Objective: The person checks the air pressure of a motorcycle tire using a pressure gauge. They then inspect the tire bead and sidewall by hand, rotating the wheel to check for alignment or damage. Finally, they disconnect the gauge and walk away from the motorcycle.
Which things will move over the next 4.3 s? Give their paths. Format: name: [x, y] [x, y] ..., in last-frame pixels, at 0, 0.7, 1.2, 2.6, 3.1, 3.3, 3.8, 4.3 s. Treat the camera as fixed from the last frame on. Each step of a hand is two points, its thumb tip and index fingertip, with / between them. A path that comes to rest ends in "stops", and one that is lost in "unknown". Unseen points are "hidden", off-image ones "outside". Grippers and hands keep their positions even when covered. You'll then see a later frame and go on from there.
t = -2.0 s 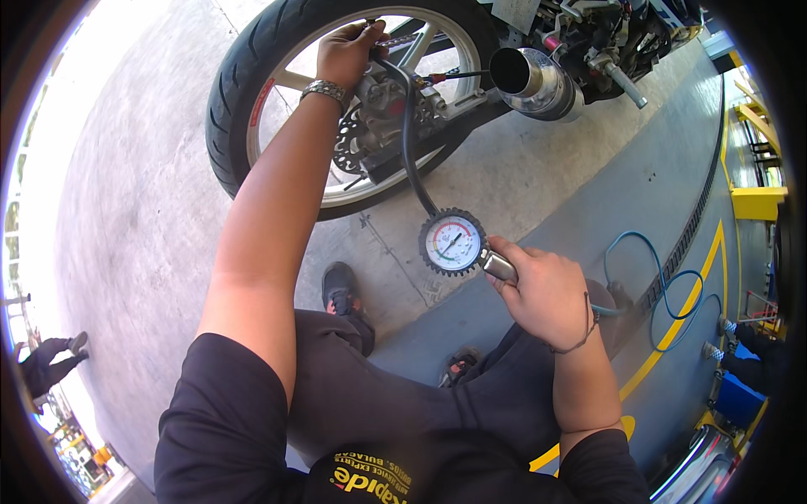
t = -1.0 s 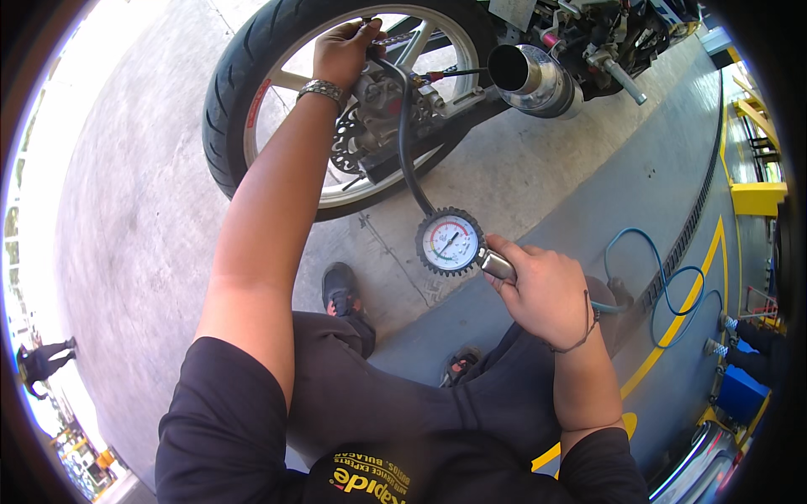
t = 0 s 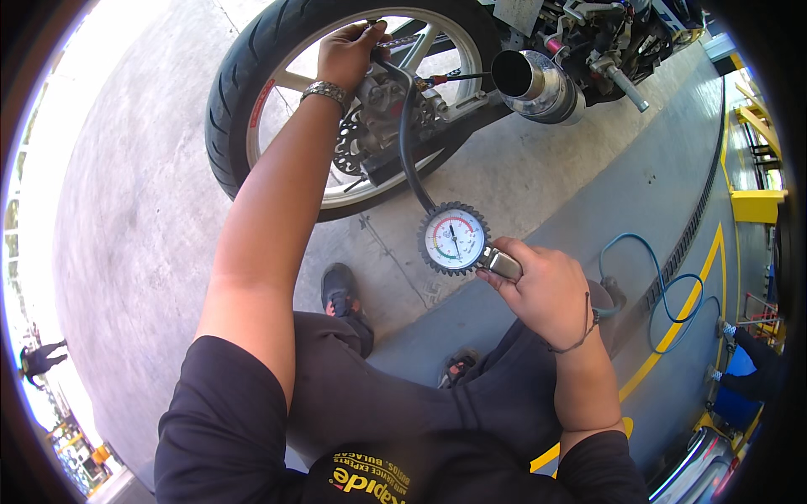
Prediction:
tire inflator with dial pressure gauge and hose: [454, 239] [448, 244] [450, 236] [616, 225] [594, 270] [576, 273] [536, 244] [513, 239]
left hand: [382, 25]/[384, 32] [384, 26]/[383, 32] [382, 54]/[371, 49] [419, 183]/[407, 171] [404, 278]/[410, 265] [403, 274]/[408, 269] [375, 146]/[377, 136] [368, 47]/[362, 45]
right hand: [490, 273]/[501, 246] [498, 277]/[499, 243] [499, 267]/[503, 237] [607, 252]/[609, 244] [606, 289]/[609, 275] [589, 291]/[589, 276] [555, 266]/[550, 253] [535, 260]/[534, 253]

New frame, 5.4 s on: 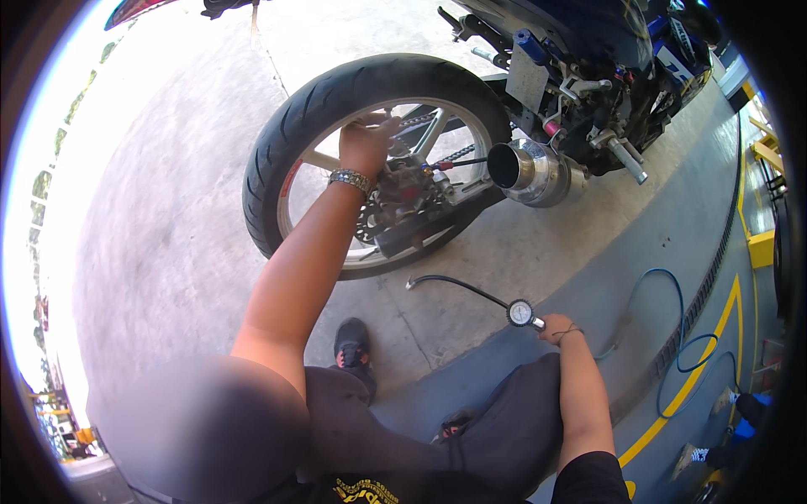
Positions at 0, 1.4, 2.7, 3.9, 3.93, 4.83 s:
tire inflator with dial pressure gauge and hose: [520, 312] [515, 330] [511, 339] hidden hidden [457, 341]
left hand: [400, 120]/[388, 120] [386, 130]/[386, 115] [399, 116]/[394, 116] [260, 211]/[289, 191] stops
right hand: [539, 337]/[540, 326] [540, 352]/[540, 331] [540, 353]/[537, 335] [262, 212]/[318, 170] stops

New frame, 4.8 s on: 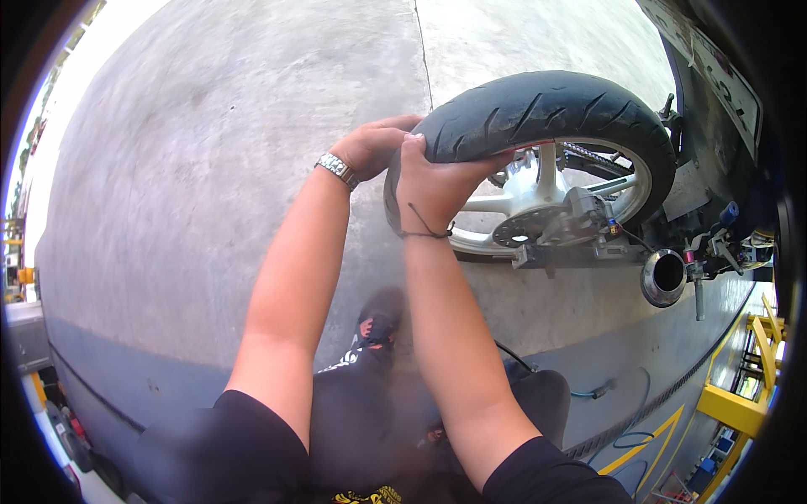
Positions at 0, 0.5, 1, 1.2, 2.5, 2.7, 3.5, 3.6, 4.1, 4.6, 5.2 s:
left hand: [411, 134]/[435, 127] [469, 135]/[437, 87] [503, 151]/[457, 92] [498, 158]/[464, 93] [490, 105]/[445, 112] [488, 105]/[444, 113] [472, 92]/[441, 112] [472, 92]/[442, 111] [473, 158]/[434, 103] [474, 162]/[458, 117] [455, 157]/[425, 97]
right hand: [417, 139]/[519, 146] [563, 147]/[580, 133] [543, 82]/[581, 81] [539, 79]/[581, 81] [543, 69]/[578, 85] [543, 69]/[577, 83] [541, 65]/[576, 78] [541, 67]/[576, 78] [536, 115]/[548, 59] [519, 134]/[511, 96] [512, 154]/[523, 101]

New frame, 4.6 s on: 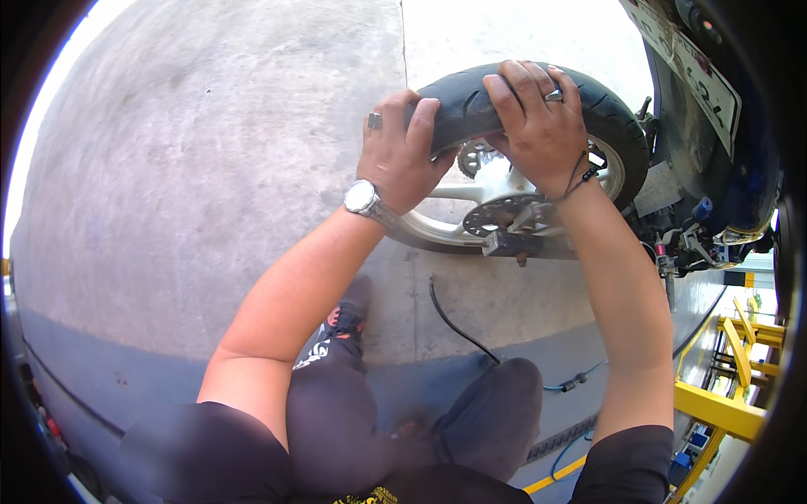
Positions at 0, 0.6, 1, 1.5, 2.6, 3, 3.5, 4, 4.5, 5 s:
left hand: [447, 146]/[436, 100] [430, 139]/[403, 81] [418, 154]/[412, 94] [412, 158]/[412, 105] [410, 164]/[416, 109] [413, 167]/[407, 103] stops
right hand: [495, 120]/[490, 82] [486, 138]/[501, 85] [447, 141]/[458, 116] [417, 128]/[430, 114] [398, 128]/[417, 116] [402, 128]/[422, 112] [399, 122]/[426, 107] [402, 138]/[423, 109] [404, 137]/[425, 108] [401, 130]/[427, 107]

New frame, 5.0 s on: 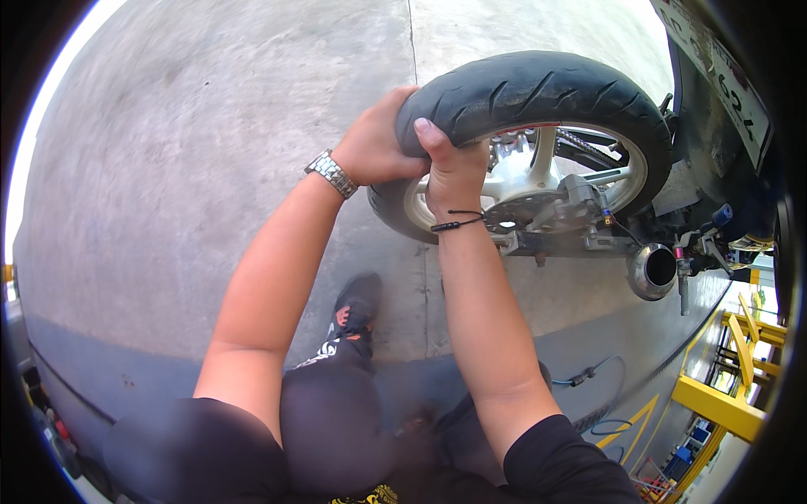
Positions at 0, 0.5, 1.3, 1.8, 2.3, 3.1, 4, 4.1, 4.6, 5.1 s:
left hand: [425, 162]/[423, 91] [433, 160]/[417, 92] [441, 160]/[414, 94] [433, 160]/[410, 94] [436, 158]/[416, 99] [422, 307]/[431, 265] [388, 279]/[387, 276] [388, 291]/[384, 291] [412, 284]/[419, 265] [442, 176]/[452, 127]
right hand: [419, 123]/[446, 98] [424, 134]/[444, 100] [443, 121]/[450, 94] [451, 126]/[455, 96] [448, 126]/[455, 96] [436, 259]/[396, 249] [438, 307]/[435, 300] [459, 308]/[458, 297] [487, 310]/[502, 283] [564, 208]/[609, 175]

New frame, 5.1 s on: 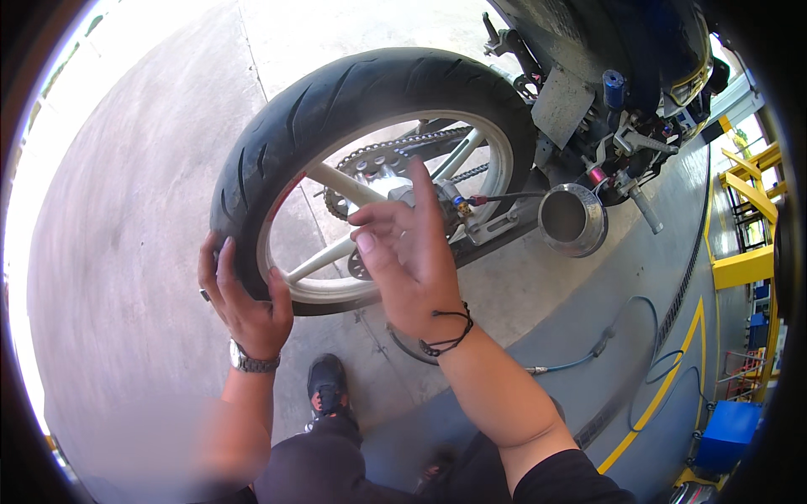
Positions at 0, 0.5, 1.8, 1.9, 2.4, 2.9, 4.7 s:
left hand: [267, 276]/[234, 243] [268, 275]/[234, 239] [270, 275]/[247, 239] [270, 275]/[248, 240] [268, 273]/[230, 241] [194, 253]/[170, 227] [269, 308]/[227, 262]
right hand: [367, 246]/[418, 167] [353, 169]/[431, 122] [417, 323]/[414, 305] [413, 324]/[411, 306] [404, 336]/[403, 316] [391, 364]/[382, 346] [298, 348]/[297, 305]

